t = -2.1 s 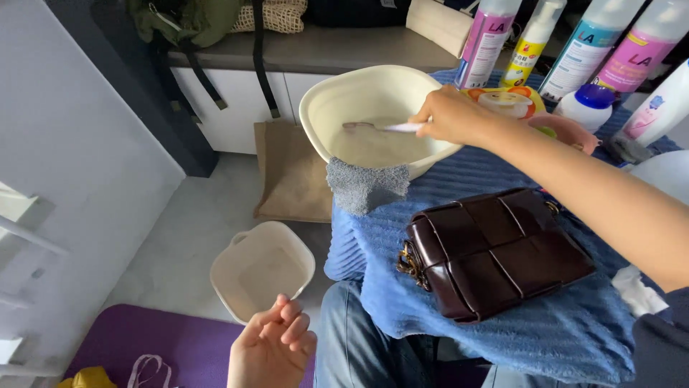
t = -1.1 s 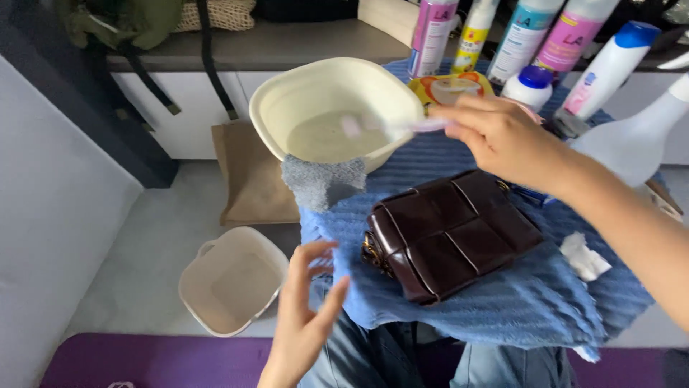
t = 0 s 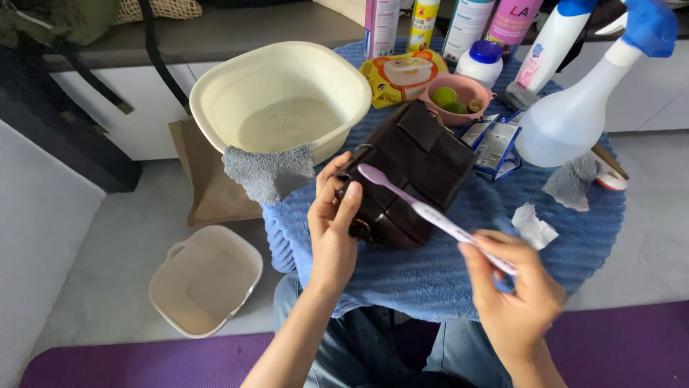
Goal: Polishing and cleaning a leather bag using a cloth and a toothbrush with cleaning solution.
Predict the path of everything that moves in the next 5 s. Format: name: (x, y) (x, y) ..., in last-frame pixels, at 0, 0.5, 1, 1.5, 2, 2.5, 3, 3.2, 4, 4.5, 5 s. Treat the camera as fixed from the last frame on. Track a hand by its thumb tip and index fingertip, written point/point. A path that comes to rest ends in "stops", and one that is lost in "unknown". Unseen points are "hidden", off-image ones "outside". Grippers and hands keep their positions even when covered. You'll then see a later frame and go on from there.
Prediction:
purple and white toothbrush: (436, 218) (415, 208) (406, 215) (419, 206) (429, 200) (438, 204) (447, 216) (448, 213) (425, 188) (416, 189) (423, 194)
left hand: (354, 187)/(353, 207) (342, 190)/(355, 192) (344, 189)/(352, 189) (345, 189)/(353, 196) (345, 189)/(352, 203) (344, 188)/(351, 196) (344, 187)/(349, 205) (343, 187)/(354, 189) (344, 189)/(351, 205) stops
right hand: (467, 248)/(478, 245) (442, 234)/(423, 206) (437, 238)/(423, 213) (439, 230)/(432, 217) (444, 225)/(439, 212) (451, 234)/(452, 232) (463, 243)/(464, 242) (461, 239)/(464, 238) (438, 223)/(434, 210) (426, 222)/(426, 217) (432, 226)/(437, 226)

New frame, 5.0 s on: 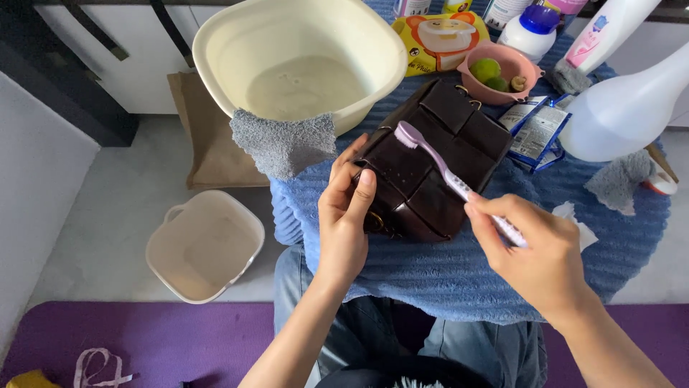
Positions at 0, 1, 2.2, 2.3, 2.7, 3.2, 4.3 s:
purple and white toothbrush: (459, 185) (361, 68) (464, 161) (461, 198) (462, 192) (449, 212) (485, 221)
right hand: (464, 223)/(471, 224) (382, 89)/(374, 75) (487, 189)/(473, 160) (482, 218)/(474, 195) (476, 221)/(469, 200) (471, 235)/(468, 226) (495, 251)/(498, 247)

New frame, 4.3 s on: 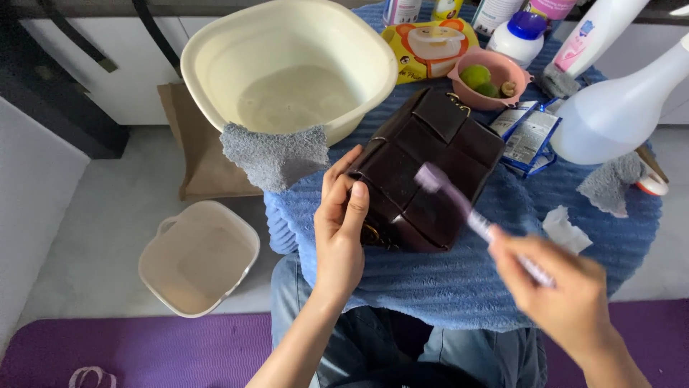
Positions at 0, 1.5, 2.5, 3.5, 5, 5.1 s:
purple and white toothbrush: (481, 225) (501, 260) (496, 242) (486, 227) (452, 220) (453, 207)
left hand: (362, 183)/(365, 207) (389, 194)/(368, 211) (389, 193)/(366, 211) (383, 190)/(367, 210) (372, 189)/(362, 211) (372, 190)/(362, 211)
right hand: (491, 256)/(495, 252) (516, 281)/(520, 277) (508, 274)/(512, 268) (500, 263)/(503, 257) (475, 240)/(475, 234) (471, 244)/(472, 243)

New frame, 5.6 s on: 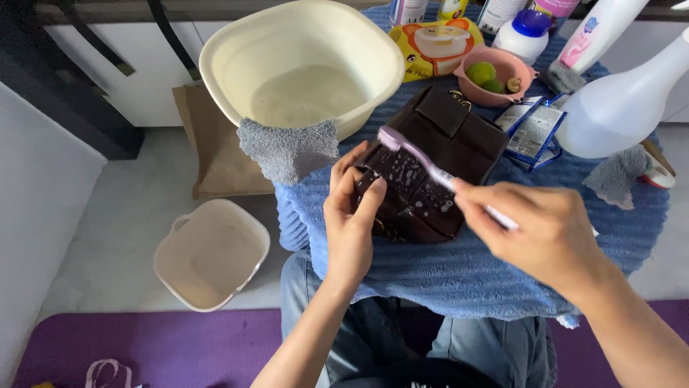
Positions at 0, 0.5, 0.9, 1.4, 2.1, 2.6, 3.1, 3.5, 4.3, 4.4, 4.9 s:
purple and white toothbrush: (444, 178) (444, 175) (447, 178) (466, 191) (465, 220) (492, 232) (534, 235) (523, 228) (513, 267) (511, 261) (499, 274)
left hand: (380, 184)/(367, 206) (381, 185)/(369, 207) (381, 185)/(370, 204) (382, 184)/(366, 206) (383, 184)/(369, 207) (396, 185)/(374, 207) stops
right hand: (459, 211)/(458, 210) (460, 213)/(459, 206) (467, 207)/(465, 196) (484, 224)/(476, 205) (486, 247)/(482, 237) (509, 265)/(506, 246) (558, 267)/(538, 241) (550, 268)/(521, 222) (534, 301)/(519, 266) (536, 292)/(521, 261) (528, 304)/(505, 274)

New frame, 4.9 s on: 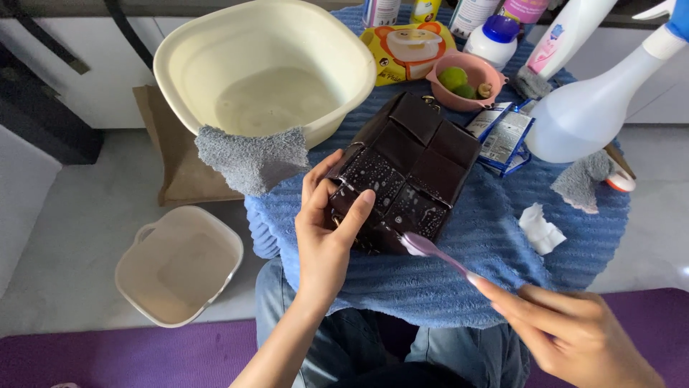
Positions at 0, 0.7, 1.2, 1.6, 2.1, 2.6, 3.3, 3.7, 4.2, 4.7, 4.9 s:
purple and white toothbrush: (474, 278) (473, 231) (465, 233) (444, 250) (452, 249) (468, 250) (488, 235) (456, 217) (454, 219) (456, 218) (447, 238)
right hand: (502, 307)/(479, 279) (491, 277)/(479, 242) (486, 281)/(471, 251) (468, 284)/(453, 251) (478, 286)/(461, 252) (494, 286)/(477, 253) (508, 280)/(495, 247) (494, 246)/(463, 224) (480, 262)/(462, 226) (480, 257)/(462, 226) (477, 274)/(460, 247)

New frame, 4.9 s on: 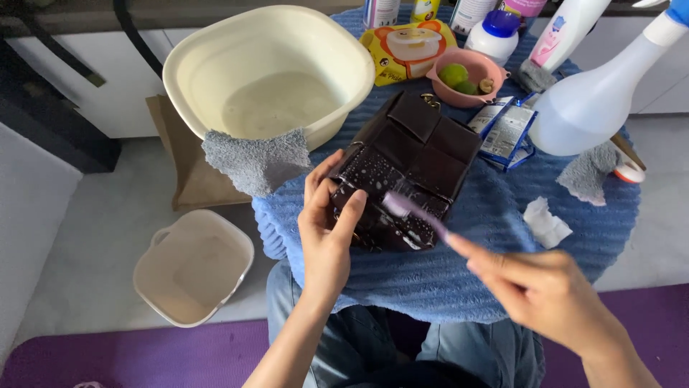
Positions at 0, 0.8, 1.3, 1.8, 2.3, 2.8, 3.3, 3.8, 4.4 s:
purple and white toothbrush: (449, 237) (469, 248) (483, 255) (465, 235) (506, 239) (456, 244) (445, 230) (438, 225) (425, 214)
right hand: (480, 272)/(461, 245) (501, 283)/(487, 267) (512, 286)/(495, 259) (496, 272)/(473, 241) (537, 272)/(512, 247) (486, 269)/(463, 252) (480, 251)/(455, 234) (468, 246)/(449, 223) (463, 238)/(436, 216)

